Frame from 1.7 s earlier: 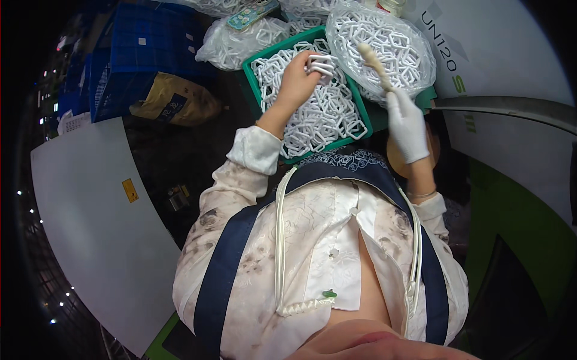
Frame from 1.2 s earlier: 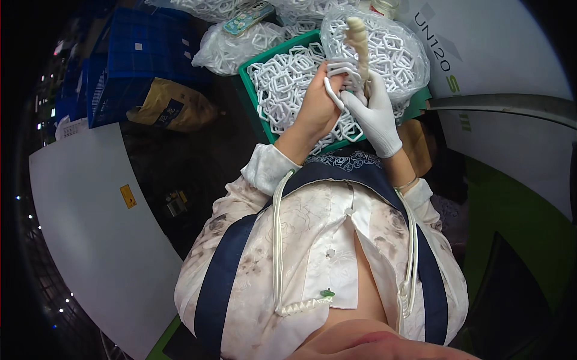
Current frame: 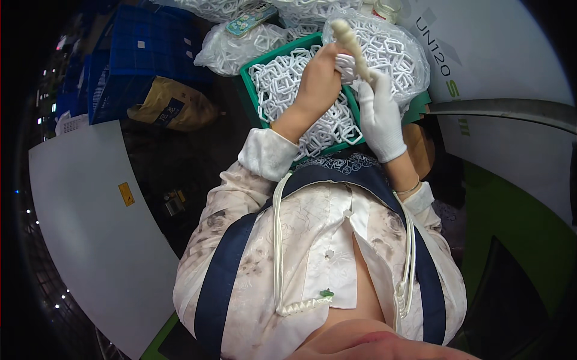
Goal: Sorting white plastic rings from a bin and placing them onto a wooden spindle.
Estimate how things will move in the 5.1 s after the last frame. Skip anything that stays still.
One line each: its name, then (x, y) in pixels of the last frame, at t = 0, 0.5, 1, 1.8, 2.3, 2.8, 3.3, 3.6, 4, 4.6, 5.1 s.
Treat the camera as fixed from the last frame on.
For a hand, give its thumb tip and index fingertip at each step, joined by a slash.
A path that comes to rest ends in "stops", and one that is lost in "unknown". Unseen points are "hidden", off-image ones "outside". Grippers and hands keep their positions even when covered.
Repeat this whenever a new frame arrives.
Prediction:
wooden spindle tool with cream wrapped handle: (352, 49) (352, 51) (332, 67) (419, 40) (455, 33) (443, 68) (434, 63) (496, 67) (442, 70) (452, 59) (446, 70)
bunch of white plastic rings: (348, 68) (349, 78) (329, 80) (359, 74) (335, 33) hidden hidden hidden hidden hidden hidden
clear plastic bag of white rings: (380, 58) (380, 58) (380, 58) (380, 58) (380, 58) (385, 69) (374, 72) (384, 77) (380, 78) (381, 74) (379, 79)
left hand: (339, 65)/(347, 56) (351, 69)/(360, 65) (331, 69)/(334, 58) (361, 60)/(389, 57) (337, 15)/(349, 3) (354, 60)/(352, 32) (321, 36)/(326, 36) (330, 31)/(342, 28) (344, 40)/(330, 18) (337, 34)/(343, 32) (374, 85)/(374, 68)
right hand: (360, 89)/(360, 83) (350, 93)/(361, 78) (346, 100)/(348, 95) (398, 69)/(389, 70) (447, 60)/(446, 56) (434, 82)/(446, 83) (429, 83)/(429, 91) (473, 86)/(466, 90) (433, 86)/(453, 86) (441, 78)/(444, 80) (434, 91)/(444, 86)

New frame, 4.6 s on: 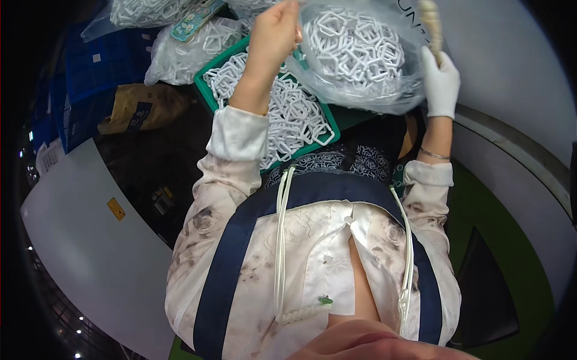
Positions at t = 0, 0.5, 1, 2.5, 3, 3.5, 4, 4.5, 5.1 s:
wooden spindle tool with cream wrapped handle: (434, 30) (428, 42) (418, 37) (383, 63) (387, 61) (380, 63) (375, 58) (377, 57) (370, 54)
bunch of white plastic rings: hidden hidden hidden hidden hidden (259, 47) (252, 50) (248, 40) (264, 64)
left hand: (301, 15)/(308, 11) (348, 61)/(346, 42) (342, 40)/(352, 23) (296, 66)/(296, 61) (273, 63)/(273, 52) (270, 46)/(259, 44) (259, 56)/(251, 50) (252, 42)/(253, 38) (264, 68)/(260, 61)
right hand: (423, 51)/(426, 52) (416, 65)/(426, 58) (412, 62)/(420, 55) (405, 75)/(407, 74) (407, 82)/(406, 76) (402, 84)/(402, 77) (397, 79)/(396, 71) (400, 79)/(399, 71) (393, 77)/(390, 68)

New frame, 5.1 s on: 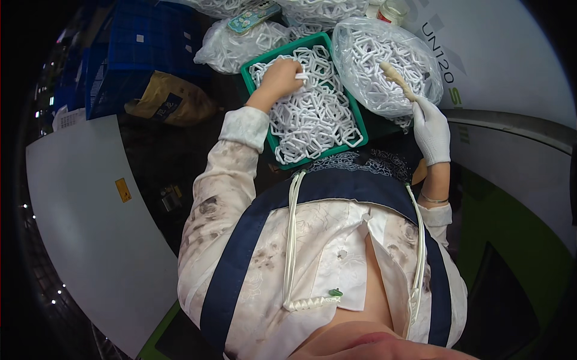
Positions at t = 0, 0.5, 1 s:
wooden spindle tool with cream wrapped handle: (398, 81) (362, 63) (380, 48)
bunch of white plastic rings: (301, 76) (329, 62) (362, 81)
left hand: (300, 80)/(298, 74) (329, 64)/(332, 54) (360, 79)/(361, 66)
right hand: (416, 104)/(415, 97) (373, 98)/(367, 90) (365, 93)/(372, 79)

